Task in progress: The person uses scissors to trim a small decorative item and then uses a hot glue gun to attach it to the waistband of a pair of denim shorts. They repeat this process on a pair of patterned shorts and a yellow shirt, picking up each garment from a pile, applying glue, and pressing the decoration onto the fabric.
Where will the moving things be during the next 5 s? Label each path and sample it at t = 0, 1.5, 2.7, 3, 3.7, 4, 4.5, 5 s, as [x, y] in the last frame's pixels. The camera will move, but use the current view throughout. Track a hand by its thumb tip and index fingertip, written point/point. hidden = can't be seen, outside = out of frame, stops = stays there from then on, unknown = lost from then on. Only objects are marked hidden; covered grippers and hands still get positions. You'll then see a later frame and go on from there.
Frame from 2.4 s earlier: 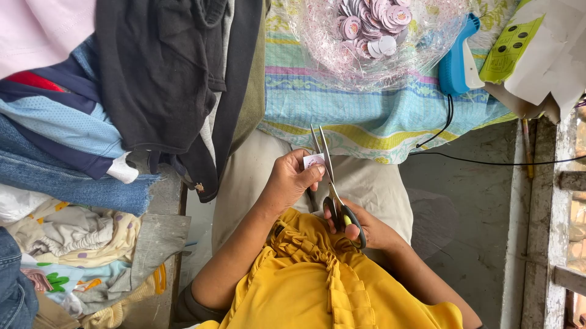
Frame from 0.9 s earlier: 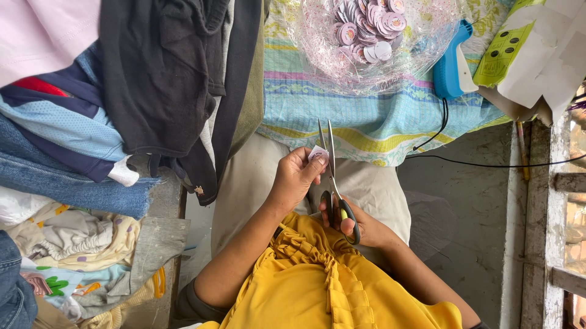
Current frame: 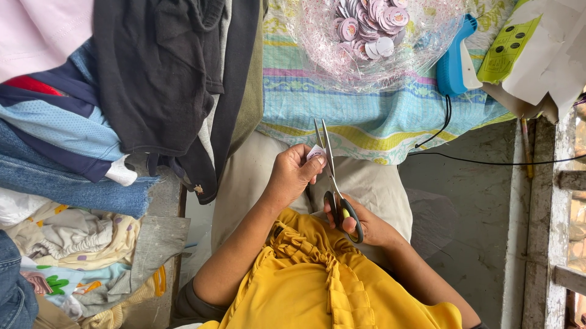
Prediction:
small round paper tag: [316, 154] [324, 143] [321, 159] [320, 161] [313, 165] [313, 165] [320, 160] [319, 161]
right hand: [349, 225]/[325, 211] [357, 220]/[334, 208] [357, 228]/[329, 212] [358, 229]/[331, 212] [358, 233]/[333, 218] [355, 232]/[331, 216] [352, 233]/[328, 213] [357, 231]/[328, 213]

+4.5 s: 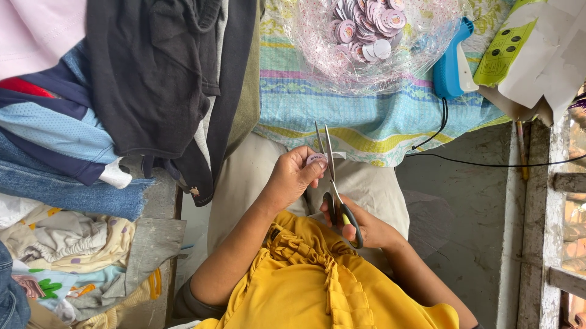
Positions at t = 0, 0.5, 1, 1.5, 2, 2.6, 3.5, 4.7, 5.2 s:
small round paper tag: [317, 162] [316, 164] [314, 166] [310, 168] [311, 163] [315, 165] [315, 165] [307, 172] [306, 172]
left hand: [324, 162]/[321, 168] [324, 167]/[320, 170] [321, 169]/[317, 172] [319, 173]/[315, 174] [321, 167]/[316, 170] [324, 169]/[320, 169] [324, 168]/[320, 169] [311, 180]/[309, 179] [311, 180]/[309, 179]

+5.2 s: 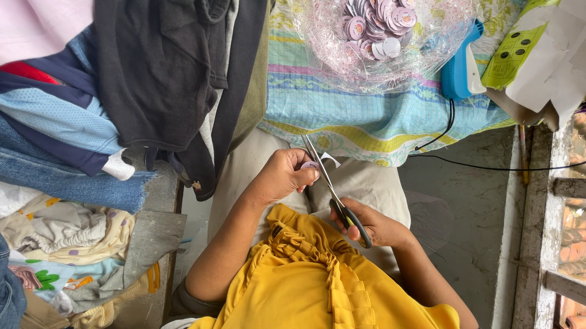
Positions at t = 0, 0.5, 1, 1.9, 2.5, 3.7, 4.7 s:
black-handled scissors: [334, 196] [335, 195] [334, 191] [560, 35] [514, 17] [516, 25] [516, 25]
small round paper tag: [309, 168] [309, 168] [309, 170] [294, 155] [299, 149] [302, 154] [342, 173]
blue tagging gun: [459, 66] [459, 66] [459, 66] [459, 66] [459, 66] [495, 119] [387, 162]
left hand: [315, 176]/[313, 175] [315, 177]/[311, 176] [315, 175]/[312, 175] [296, 147]/[303, 147] [298, 142]/[307, 139] [309, 150]/[310, 144] [346, 180]/[346, 160]
right hand: [352, 236]/[335, 221] [352, 231]/[337, 218] [347, 222]/[337, 217] [511, 66]/[529, 77] [497, 54]/[513, 54] [504, 136]/[498, 105] [347, 172]/[357, 158]

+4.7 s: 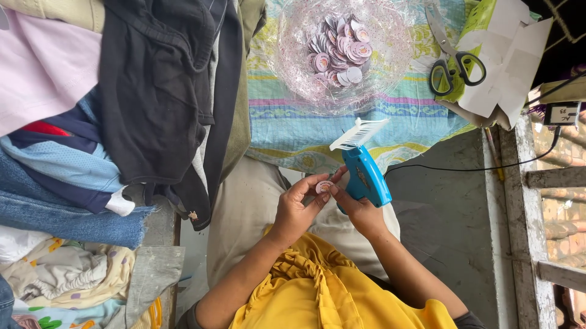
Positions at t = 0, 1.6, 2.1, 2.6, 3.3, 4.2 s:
small round paper tag: [324, 187] outside hidden hidden hidden hidden
blue tagging gun: [363, 174] hidden hidden hidden hidden [420, 103]
small blue denim garment: outside outside outside outside [306, 169] [354, 185]
left hand: [329, 193]/[326, 175] outside/[14, 322] outside outside [189, 247]/[177, 201] [190, 244]/[197, 225]

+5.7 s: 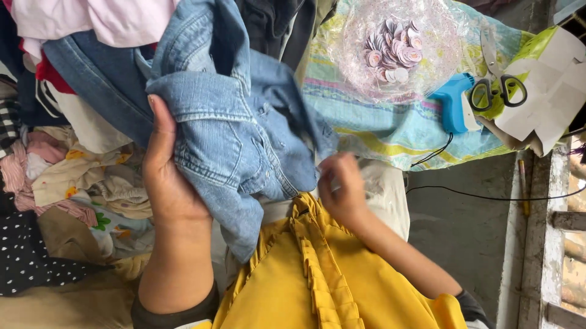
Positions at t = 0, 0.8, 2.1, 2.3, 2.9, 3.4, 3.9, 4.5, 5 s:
small blue denim garment: [240, 133] [291, 172] [280, 177] [280, 177] [318, 183] [317, 188] [314, 186] [309, 178] [317, 175]
left hand: [153, 102]/[184, 70] [189, 116]/[201, 127] [332, 193]/[319, 197] [310, 174]/[309, 178] [332, 139]/[326, 135] [364, 158]/[354, 139] [348, 146]/[346, 146] [365, 166]/[370, 156] [376, 175]/[371, 165]
right hand: [327, 174]/[324, 166] [395, 172]/[401, 151] [340, 177]/[340, 173] [350, 163]/[349, 159] [368, 153]/[387, 143] [370, 145]/[365, 145] [366, 153]/[368, 157] [387, 162]/[385, 152] [402, 166]/[400, 157]

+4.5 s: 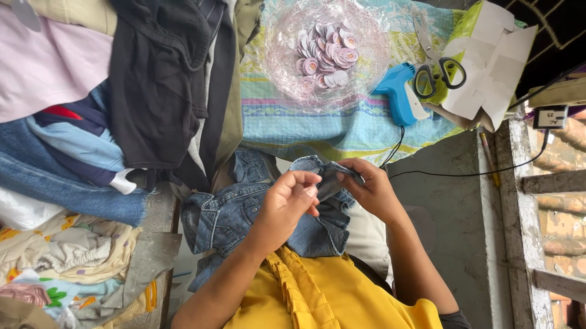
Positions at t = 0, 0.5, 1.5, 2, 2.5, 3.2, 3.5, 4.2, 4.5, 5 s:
blue tagging gun: [400, 93] [400, 93] [433, 179] [361, 224] [356, 224] [356, 224] [357, 223] [349, 218] stops
small blue denim garment: [261, 210] [272, 202] [279, 205] [268, 204] [266, 206] [267, 206] [269, 205] [268, 199] [267, 199] [261, 201]
left hand: [311, 189]/[316, 176] [332, 190]/[327, 179] [325, 170]/[327, 175] [322, 165]/[324, 171] [321, 174]/[323, 173] [327, 182]/[331, 177] [332, 185]/[333, 178] [333, 188]/[335, 184] [333, 190]/[334, 184] [328, 189]/[329, 179]
right hand: [340, 174]/[337, 164] [356, 176]/[352, 167] [426, 194]/[424, 161] [355, 237]/[356, 201] [348, 245]/[352, 202] [349, 242]/[351, 202] [350, 241]/[352, 201] [338, 222]/[341, 193] [336, 222]/[339, 192] [351, 209]/[353, 187]

